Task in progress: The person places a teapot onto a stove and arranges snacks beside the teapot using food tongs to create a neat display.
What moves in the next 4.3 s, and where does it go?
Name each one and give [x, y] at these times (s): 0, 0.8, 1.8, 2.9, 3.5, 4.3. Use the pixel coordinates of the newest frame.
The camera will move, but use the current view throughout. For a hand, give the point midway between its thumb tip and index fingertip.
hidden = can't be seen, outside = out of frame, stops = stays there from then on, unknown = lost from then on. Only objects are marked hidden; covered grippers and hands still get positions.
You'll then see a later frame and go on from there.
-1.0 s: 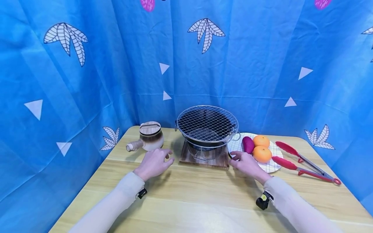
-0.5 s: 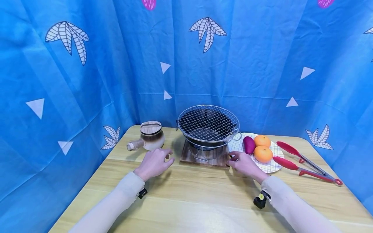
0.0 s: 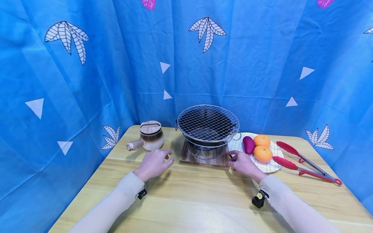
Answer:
left hand: [170, 158] [164, 148] [147, 138] [137, 137] [135, 144] [137, 146]

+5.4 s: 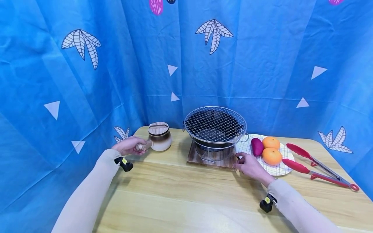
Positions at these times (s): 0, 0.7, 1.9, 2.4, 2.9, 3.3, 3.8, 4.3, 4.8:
brown and cream ceramic teapot: [159, 137] [159, 137] [159, 137] [160, 137] [159, 137] [158, 137] [158, 134] [158, 128] [159, 121]
left hand: [144, 145] [144, 144] [145, 145] [145, 146] [145, 146] [144, 145] [143, 142] [143, 135] [144, 128]

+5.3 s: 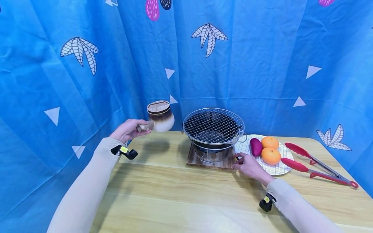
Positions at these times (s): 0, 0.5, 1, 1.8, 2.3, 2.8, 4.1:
brown and cream ceramic teapot: [160, 117] [166, 110] [171, 105] [183, 100] [191, 100] [198, 101] [209, 104]
left hand: [145, 124] [151, 114] [156, 110] [169, 104] [176, 104] [183, 104] [193, 107]

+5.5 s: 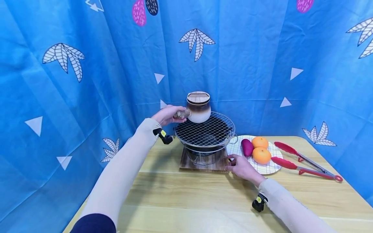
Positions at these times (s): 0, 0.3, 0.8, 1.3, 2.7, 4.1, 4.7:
left hand: [184, 110] [184, 110] [177, 107] [170, 113] [166, 136] [171, 151] [174, 157]

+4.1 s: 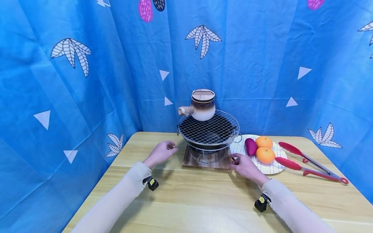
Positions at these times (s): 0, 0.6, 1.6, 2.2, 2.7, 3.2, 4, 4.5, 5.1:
left hand: [174, 148] [177, 155] [182, 159] stops
right hand: [227, 162] [227, 162] [228, 162] [227, 162] [227, 162] [227, 162] [237, 164] [252, 163] [271, 161]

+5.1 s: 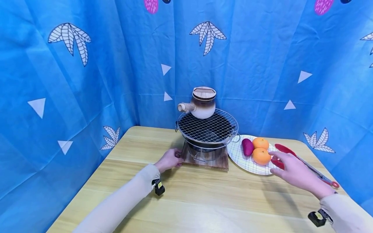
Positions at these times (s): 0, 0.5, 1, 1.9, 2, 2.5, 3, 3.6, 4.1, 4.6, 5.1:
right hand: [267, 163] [277, 163] [283, 164] [295, 166] [297, 166] [299, 168] [298, 168] [301, 168] [299, 168] [295, 167] [292, 167]

